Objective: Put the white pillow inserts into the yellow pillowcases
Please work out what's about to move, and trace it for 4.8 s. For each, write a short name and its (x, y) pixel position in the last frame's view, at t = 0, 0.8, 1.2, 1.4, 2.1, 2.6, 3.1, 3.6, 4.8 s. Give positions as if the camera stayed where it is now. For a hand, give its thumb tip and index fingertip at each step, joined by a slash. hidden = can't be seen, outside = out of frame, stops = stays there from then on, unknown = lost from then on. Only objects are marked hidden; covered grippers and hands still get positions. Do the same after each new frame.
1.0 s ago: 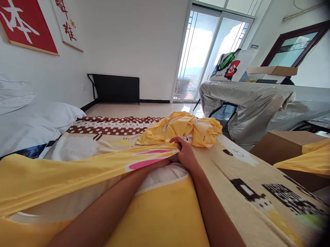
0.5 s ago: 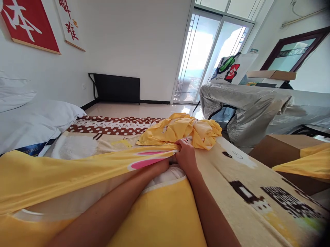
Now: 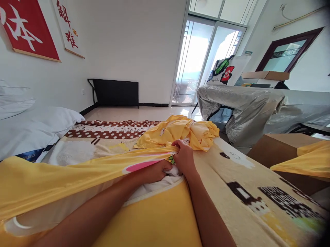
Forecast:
white pillow insert: (155, 187) (155, 189) (155, 189) (156, 189) (161, 188) (165, 187) stops
left hand: (163, 175)/(162, 173) (176, 168)/(179, 164) (172, 169)/(178, 170) unknown

